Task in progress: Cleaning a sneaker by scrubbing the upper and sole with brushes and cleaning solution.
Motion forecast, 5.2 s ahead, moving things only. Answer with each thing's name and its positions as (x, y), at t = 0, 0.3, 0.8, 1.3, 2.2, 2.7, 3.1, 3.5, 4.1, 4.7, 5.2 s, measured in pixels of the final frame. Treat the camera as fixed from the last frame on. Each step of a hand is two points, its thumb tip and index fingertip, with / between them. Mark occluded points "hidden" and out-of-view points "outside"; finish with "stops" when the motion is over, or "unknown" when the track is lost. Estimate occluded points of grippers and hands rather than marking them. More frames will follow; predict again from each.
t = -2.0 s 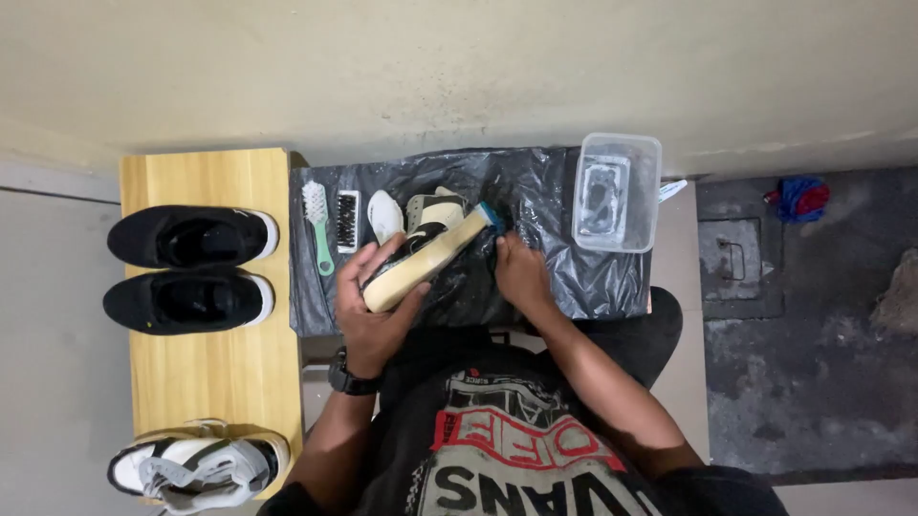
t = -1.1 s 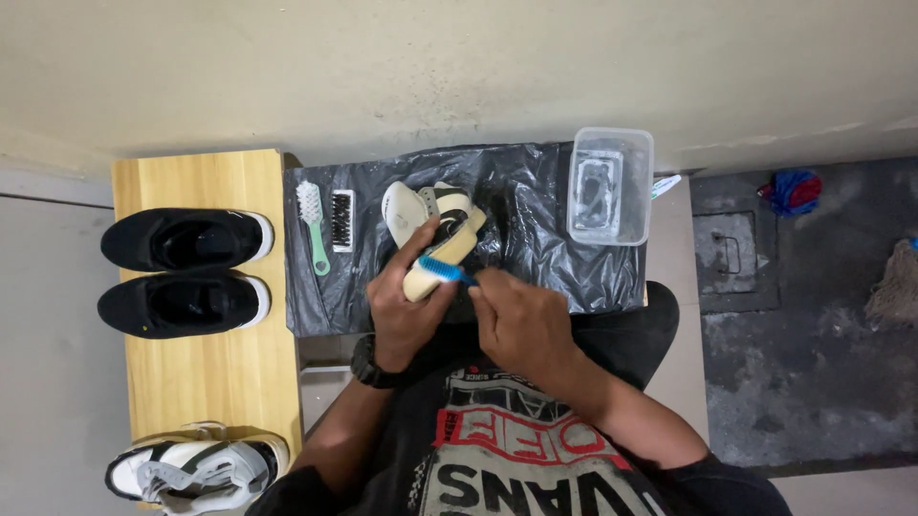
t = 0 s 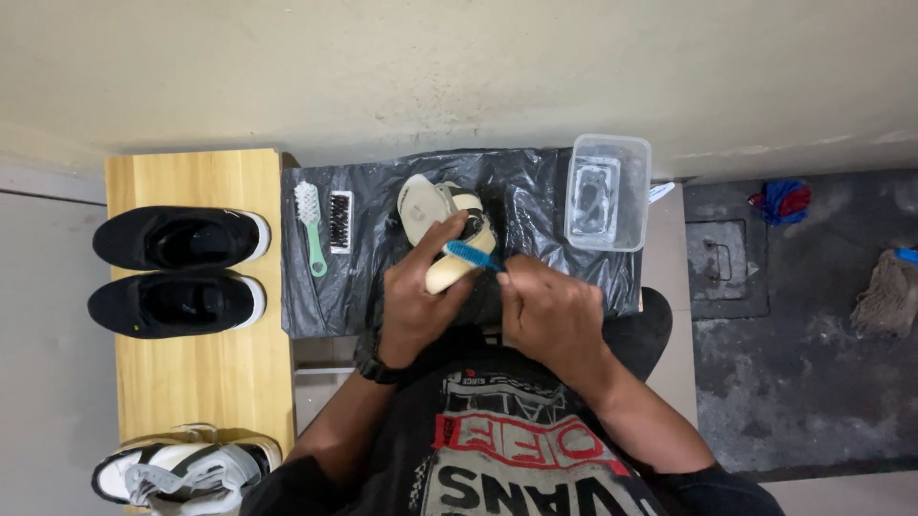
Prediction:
cream and black laceless sneaker: (448, 232) (452, 231) (454, 231) (475, 218) (470, 225) (465, 225) (451, 238) (442, 243) (439, 247) (428, 246) (421, 248)
blue toothbrush: (482, 259) (470, 278) (513, 233) (510, 241) (538, 223) (483, 275) (516, 239) (500, 235) (464, 287) (478, 243) (496, 230)
left hand: (480, 266)/(458, 219) (492, 265)/(470, 219) (479, 257)/(446, 209) (503, 239)/(490, 190) (501, 254)/(482, 206) (498, 260)/(480, 213) (483, 268)/(462, 225) (464, 274)/(439, 233) (455, 279)/(432, 244) (444, 282)/(408, 242) (436, 281)/(407, 252)
right hand: (496, 273)/(520, 297) (496, 294)/(508, 294) (522, 246)/(515, 261) (521, 257)/(541, 268) (547, 243)/(533, 241) (508, 287)/(508, 262) (534, 263)/(524, 249) (507, 252)/(495, 256) (476, 302)/(470, 295) (482, 264)/(474, 265) (499, 240)/(494, 248)

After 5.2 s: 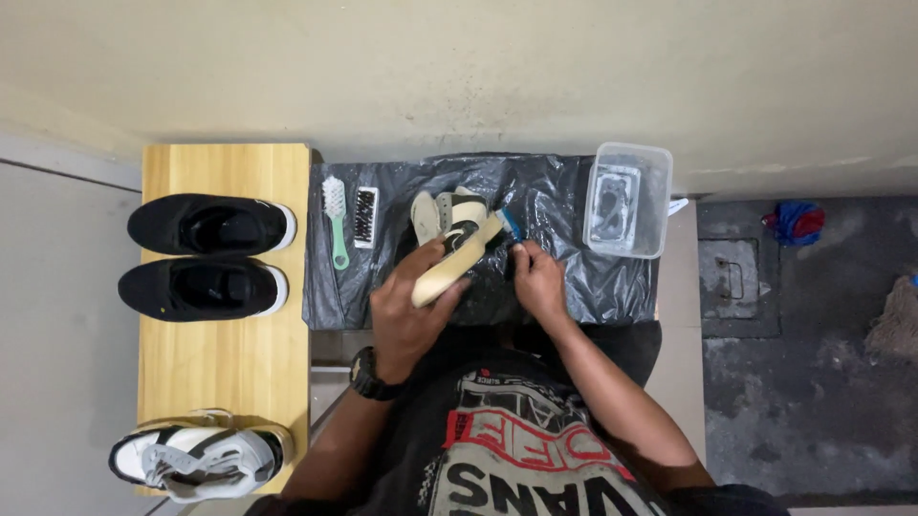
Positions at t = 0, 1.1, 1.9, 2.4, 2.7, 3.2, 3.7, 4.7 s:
cream and black laceless sneaker: (453, 244) (453, 249) (442, 246) (438, 251) (440, 248) (445, 253) (451, 254) (459, 264)
blue toothbrush: (516, 235) (512, 234) (475, 262) (506, 232) (493, 242) (482, 255) (496, 237) (506, 242)
left hand: (466, 277)/(440, 247) (455, 294)/(436, 273) (444, 286)/(416, 264) (436, 282)/(400, 256) (443, 282)/(410, 256) (443, 301)/(424, 273) (441, 302)/(437, 281) (435, 316)/(433, 313)
right hand: (520, 245)/(513, 253) (516, 245)/(513, 255) (481, 279)/(485, 300) (507, 245)/(504, 254) (493, 260)/(492, 270) (483, 273)/(487, 286) (497, 254)/(497, 257) (511, 256)/(527, 276)

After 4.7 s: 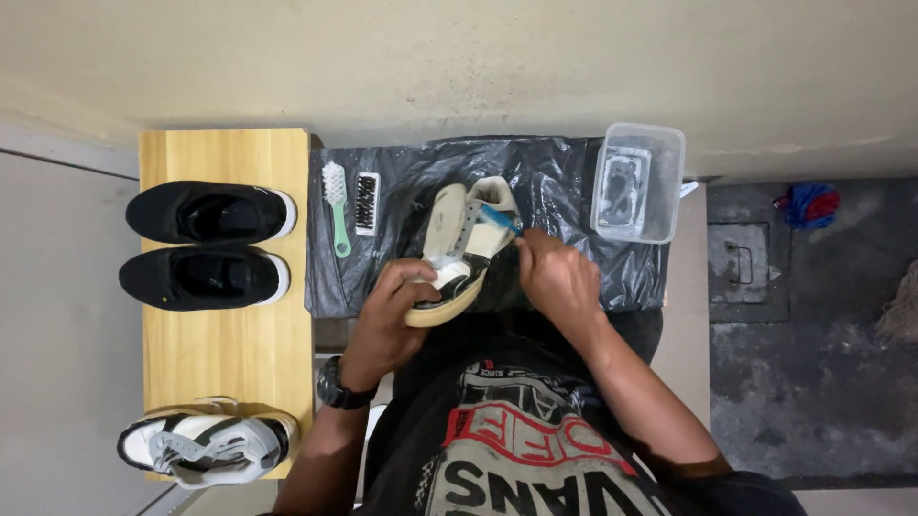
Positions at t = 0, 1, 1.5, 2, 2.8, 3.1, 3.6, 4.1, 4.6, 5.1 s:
cream and black laceless sneaker: (460, 249) (457, 222) (456, 226) (459, 234) (461, 235) stops
blue toothbrush: (509, 225) (612, 172) (602, 174) (488, 231) (485, 263) (479, 265) (502, 212) (492, 246) (497, 226) (517, 225)
left hand: (436, 303)/(434, 300) (442, 282)/(425, 285) (445, 289)/(433, 283) (446, 296)/(453, 288) (450, 298)/(462, 294) (453, 298)/(466, 294) (454, 303)/(467, 296) (450, 296)/(461, 291) (458, 302)/(465, 299) (469, 302)/(479, 302)
right hand: (515, 240)/(531, 260) (622, 195)/(621, 190) (616, 205)/(623, 187) (516, 252)/(514, 261) (516, 277)/(514, 286) (511, 278)/(510, 283) (528, 233)/(529, 240) (516, 262)/(524, 273) (516, 243)/(519, 249) (533, 251)/(531, 252)

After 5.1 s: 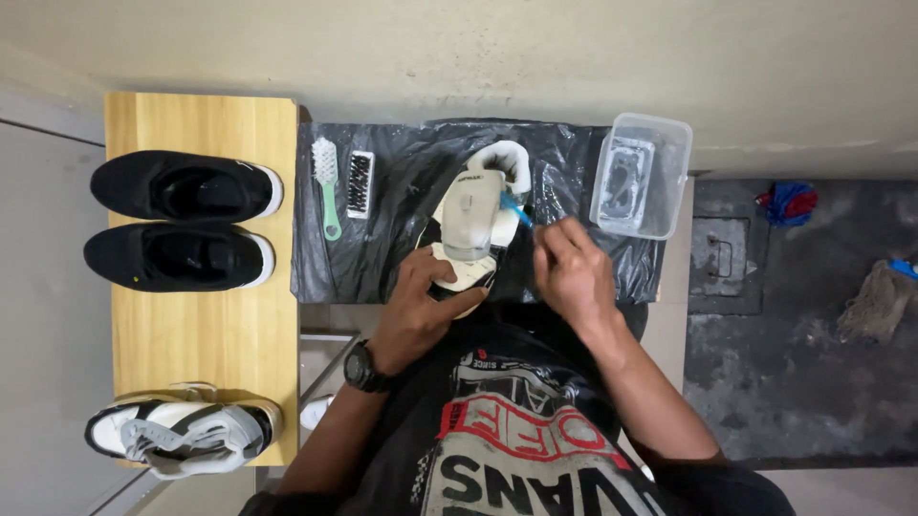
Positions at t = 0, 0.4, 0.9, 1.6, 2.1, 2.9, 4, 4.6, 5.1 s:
blue toothbrush: (522, 215) (518, 271) (508, 271) (489, 268) (509, 243) (497, 250) (517, 226) (530, 216) (520, 255)
left hand: (471, 294)/(482, 294) (477, 297)/(486, 296) (473, 298)/(479, 295) (456, 288)/(470, 288) (465, 289)/(470, 287) (468, 299)/(470, 295) (480, 233)/(463, 225) (492, 237)/(485, 237) (496, 237)/(492, 247)
right hand: (537, 243)/(535, 244) (540, 296)/(538, 302) (535, 294)/(540, 304) (522, 282)/(528, 292) (537, 261)/(539, 271) (517, 261)/(516, 270) (531, 247)/(529, 255) (544, 243)/(547, 246) (541, 274)/(544, 288)

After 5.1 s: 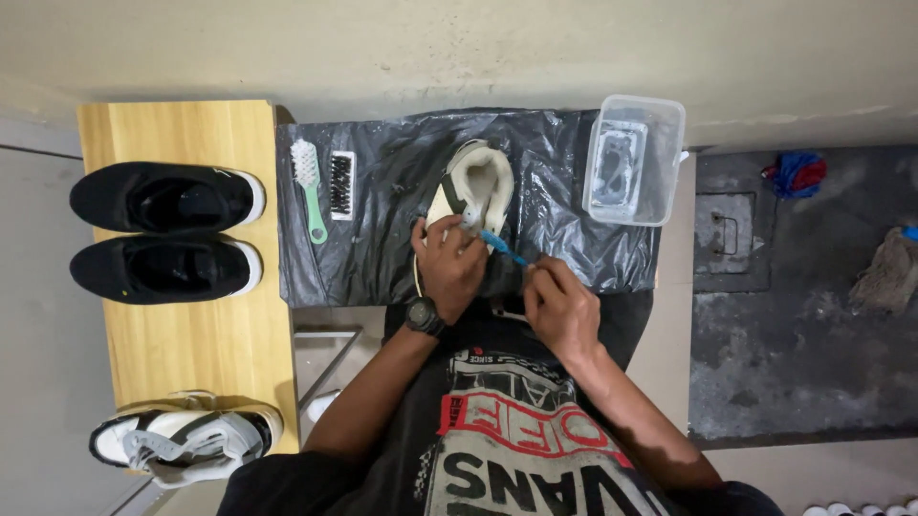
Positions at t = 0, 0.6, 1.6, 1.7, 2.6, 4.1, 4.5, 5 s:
blue toothbrush: (508, 252) (510, 226) (497, 238) (503, 247) (507, 218) (524, 232) (624, 150) (610, 150)
left hand: (482, 236)/(479, 246) (486, 233)/(486, 244) (486, 235)/(482, 250) (486, 234)/(480, 248) (488, 235)/(481, 249) (476, 224)/(490, 214) (470, 221)/(485, 212) (467, 222)/(482, 211)
right hand: (529, 271)/(534, 285) (528, 248)/(531, 259) (519, 259)/(522, 268) (524, 277)/(522, 271) (526, 245)/(526, 251) (539, 259)/(540, 262) (638, 187)/(632, 171) (623, 182)/(617, 171)

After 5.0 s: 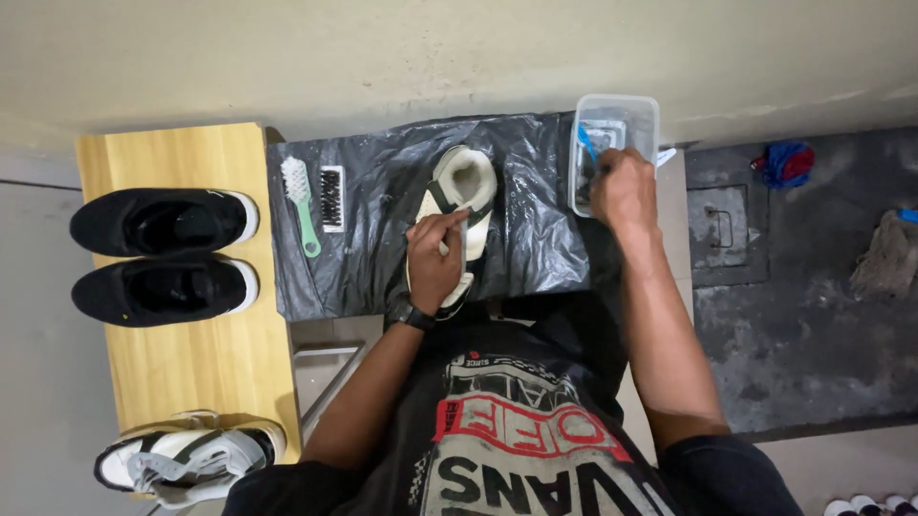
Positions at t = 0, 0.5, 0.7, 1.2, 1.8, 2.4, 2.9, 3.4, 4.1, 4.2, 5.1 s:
blue toothbrush: (591, 149) (512, 224) (499, 215) (491, 228) (499, 171) (506, 209) (493, 163) (508, 202) (482, 172) (483, 184) (456, 182)
right hand: (606, 180)/(600, 169) (527, 254)/(527, 252) (515, 238)/(511, 244) (505, 251)/(504, 254) (507, 204)/(511, 199) (518, 238)/(517, 235) (505, 197)/(507, 193) (522, 230)/(522, 233) (499, 204)/(495, 200) (500, 219)/(496, 212) (479, 211)/(472, 205)

